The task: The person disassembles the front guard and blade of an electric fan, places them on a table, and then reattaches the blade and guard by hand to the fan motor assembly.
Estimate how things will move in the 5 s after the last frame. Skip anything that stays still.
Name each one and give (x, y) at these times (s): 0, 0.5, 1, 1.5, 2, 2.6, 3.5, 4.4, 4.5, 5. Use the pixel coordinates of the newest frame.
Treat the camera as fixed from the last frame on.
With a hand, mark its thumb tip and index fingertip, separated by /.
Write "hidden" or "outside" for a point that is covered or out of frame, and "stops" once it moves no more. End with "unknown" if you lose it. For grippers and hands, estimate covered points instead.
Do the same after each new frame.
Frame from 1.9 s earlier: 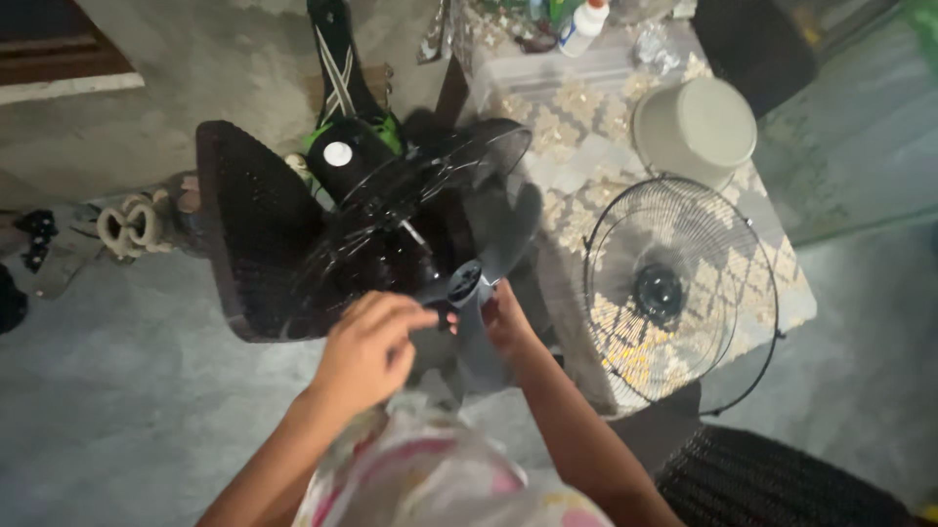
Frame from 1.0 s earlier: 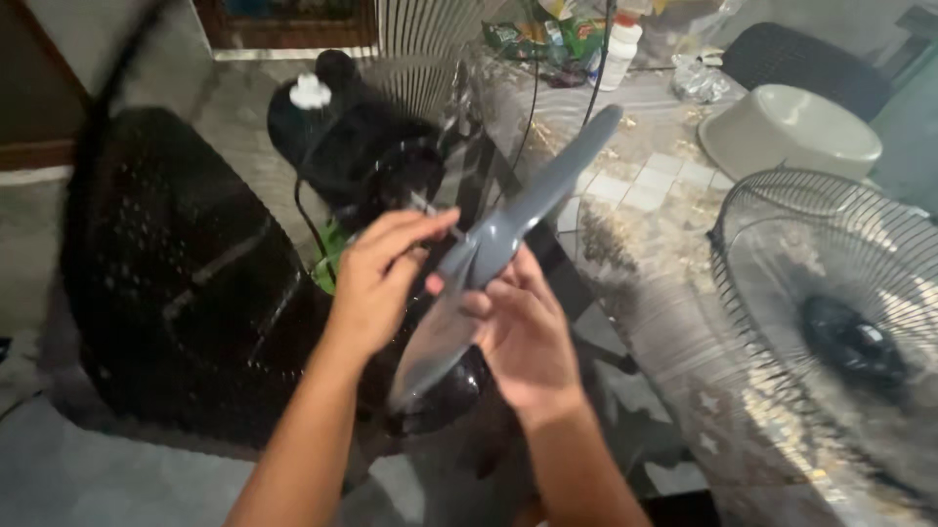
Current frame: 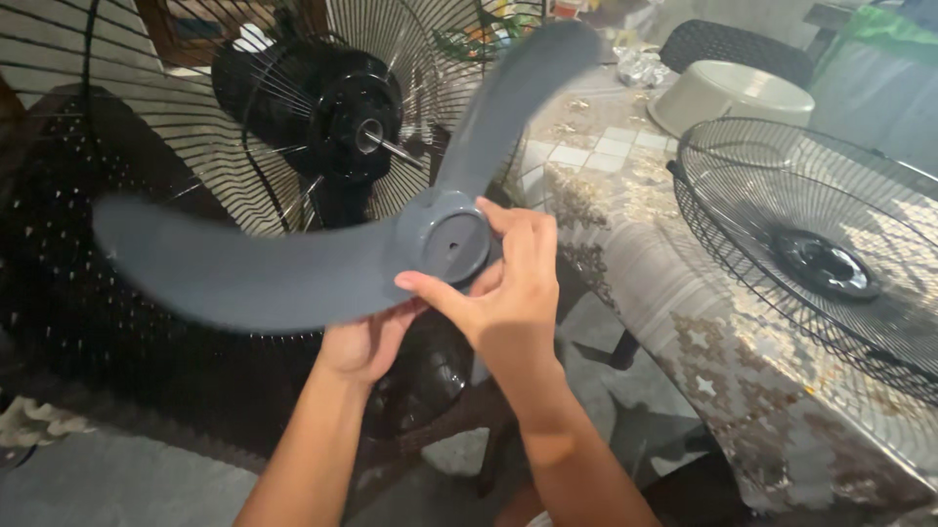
grey three-blade fan propeller: (444, 239) (520, 250) (447, 205) (424, 192) (490, 188) (552, 201) (436, 177) (428, 163) (426, 150) (411, 148)
black fan body with motor and rear guard: (356, 127) (356, 127) (356, 127) (356, 127) (356, 127) (356, 127) (356, 127) (356, 127) (356, 127) (332, 135)
left hand: (389, 276)/(409, 242) (441, 225)/(453, 199) (404, 168)/(428, 167) (386, 172)/(419, 165) (405, 165)/(421, 166) (408, 168)/(424, 162) (398, 165)/(422, 173) (303, 222)/(303, 170) (261, 230)/(246, 175) (11, 232)/outside
right hand: (412, 278)/(487, 206) (505, 293)/(550, 218) (464, 248)/(477, 204) (401, 231)/(460, 188) (534, 205)/(509, 192) (622, 224)/(581, 196) (442, 162)/(452, 177) (413, 151)/(449, 170) (408, 158)/(449, 166) (375, 169)/(437, 149)

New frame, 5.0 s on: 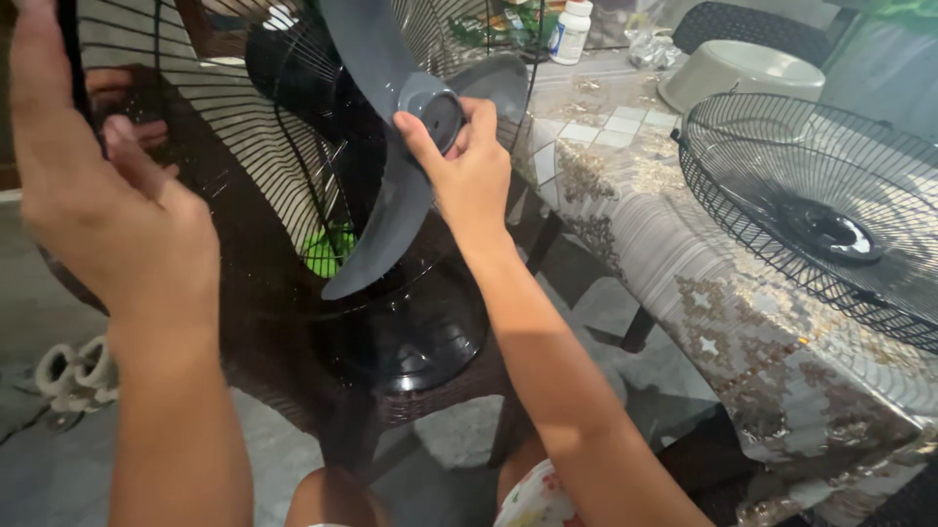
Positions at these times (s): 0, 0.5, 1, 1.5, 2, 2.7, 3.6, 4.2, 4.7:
grey three-blade fan propeller: (429, 114) (416, 107) (431, 106) (446, 127) (447, 124) (437, 116) (431, 110) stops
black fan body with motor and rear guard: (359, 100) (345, 94) (352, 103) (376, 98) (376, 98) (389, 74) (372, 89) (351, 90) (369, 93)
left hand: (113, 156)/(57, 73) (105, 135)/(72, 52) (202, 207)/(152, 77) (291, 306)/(204, 275) (468, 156)/(426, 126) (452, 138)/(421, 127) (141, 284)/(125, 270) (271, 244)/(287, 204) (404, 193)/(388, 156)
right hand: (399, 124)/(454, 110) (393, 110)/(444, 95) (421, 124)/(460, 91) (426, 141)/(474, 102) (438, 272)/(442, 254) (424, 287)/(430, 297) (432, 292)/(434, 287) (432, 296)/(431, 291) (519, 248)/(507, 249)

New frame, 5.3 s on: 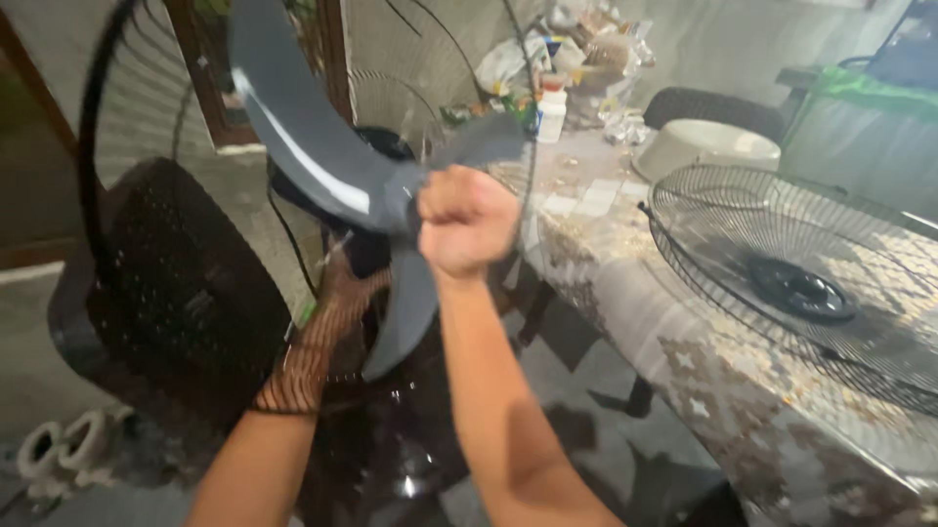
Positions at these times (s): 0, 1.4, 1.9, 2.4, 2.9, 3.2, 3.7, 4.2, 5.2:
round black blade cap nut: (802, 288) (802, 288) (802, 288) (802, 288) (802, 288) (795, 285) (791, 288) (834, 200) outside
black fan body with motor and rear guard: (359, 183) (358, 199) (343, 198) stops
left hand: (399, 270)/(358, 222) (380, 304)/(340, 263) (543, 345)/(558, 322) (617, 325)/(632, 319) (592, 314)/(614, 307) (651, 281)/(671, 275) (804, 249)/(819, 248) (733, 243)/(740, 245) outside
right hand: (478, 178)/(469, 218) (451, 282)/(490, 212) (591, 278)/(595, 261) (819, 257)/(842, 240) (862, 269)/(858, 253) (814, 296)/(826, 286) (822, 295)/(822, 284) (827, 166)/(825, 170) (736, 2)/(657, 29)

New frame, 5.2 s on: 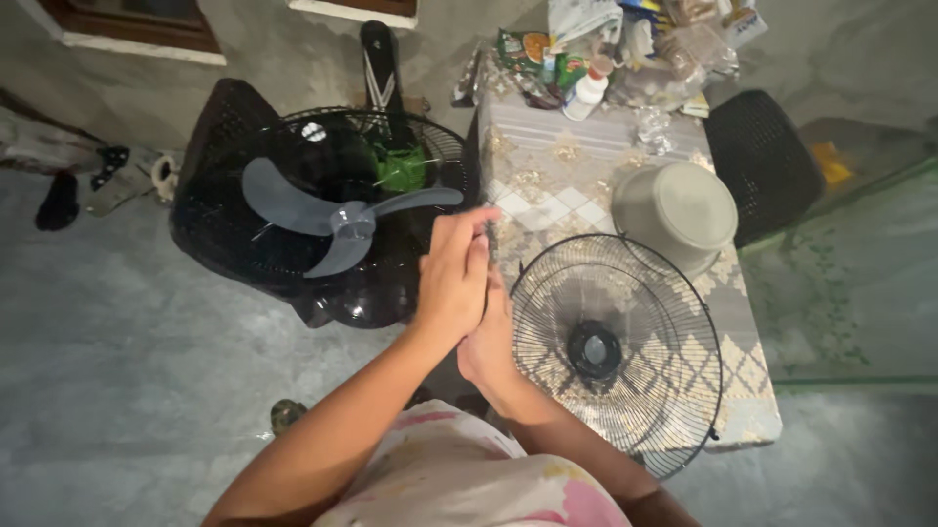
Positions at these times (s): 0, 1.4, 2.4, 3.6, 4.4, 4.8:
round black blade cap nut: (481, 271) (485, 294) (459, 299) (378, 259) (367, 242) (360, 242)
left hand: (489, 245)/(501, 217) (489, 328)/(472, 273) (460, 324)/(462, 288) (332, 287)/(322, 242) (294, 219)/(299, 222) (293, 219)/(299, 223)
right hand: (488, 276)/(476, 246) (513, 273)/(485, 285) (480, 289)/(479, 315) (394, 268)/(390, 249) (358, 250)/(373, 238) (359, 239)/(369, 241)

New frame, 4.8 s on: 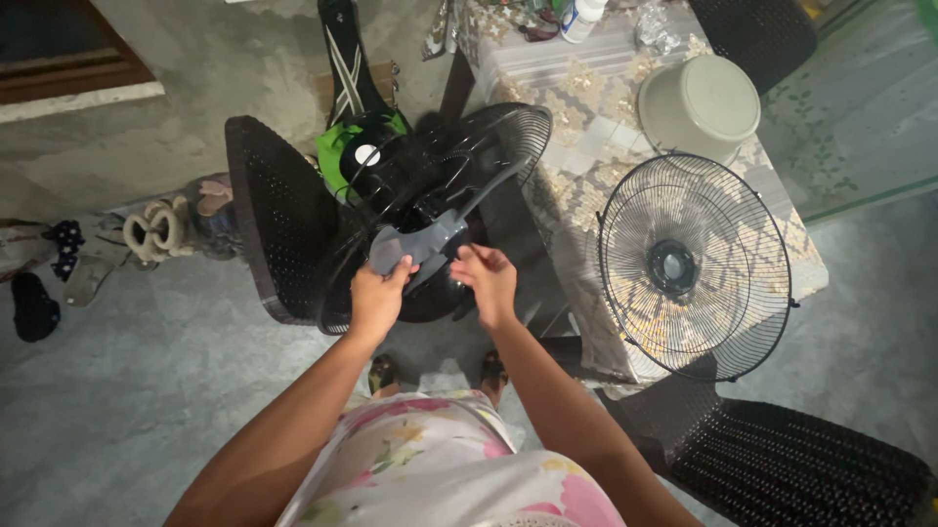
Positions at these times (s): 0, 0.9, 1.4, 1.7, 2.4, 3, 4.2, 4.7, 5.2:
right hand: (465, 252)/(468, 249) (456, 262)/(472, 249) (457, 261)/(474, 251) (456, 259)/(472, 246) (472, 243)/(468, 253) (462, 250)/(474, 239) (477, 255)/(452, 272) (470, 280)/(479, 259) (456, 241)/(451, 258)

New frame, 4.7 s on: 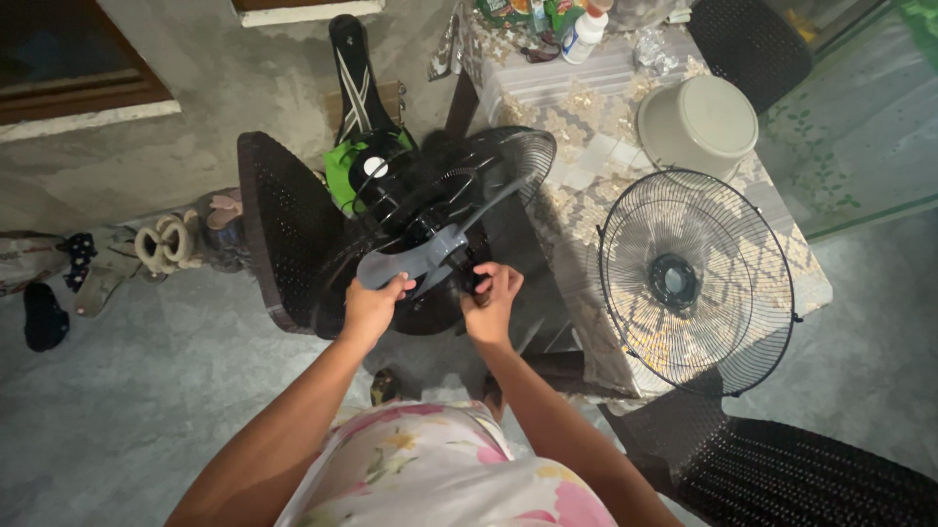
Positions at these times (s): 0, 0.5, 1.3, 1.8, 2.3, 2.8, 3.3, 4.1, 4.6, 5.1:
round black blade cap nut: (469, 277) (454, 260) (455, 263) (453, 266) (456, 255) (449, 259) (449, 256) (450, 256) (451, 260) (444, 267)
left hand: (403, 274)/(404, 274) (403, 274)/(406, 271) (401, 275)/(401, 271) (462, 264)/(468, 269) (463, 250)/(470, 260) (468, 244)/(468, 256) (469, 257)/(453, 270) (470, 261)/(456, 270) (458, 251)/(445, 268) (418, 268)/(441, 265)
right hand: (471, 290)/(479, 269) (457, 252)/(452, 269) (469, 249)/(462, 265) (490, 234)/(475, 215) (493, 239)/(473, 216) (480, 235)/(463, 220) (485, 237)/(466, 228) (487, 234)/(471, 228) (482, 242)/(465, 230) (475, 249)/(466, 244)

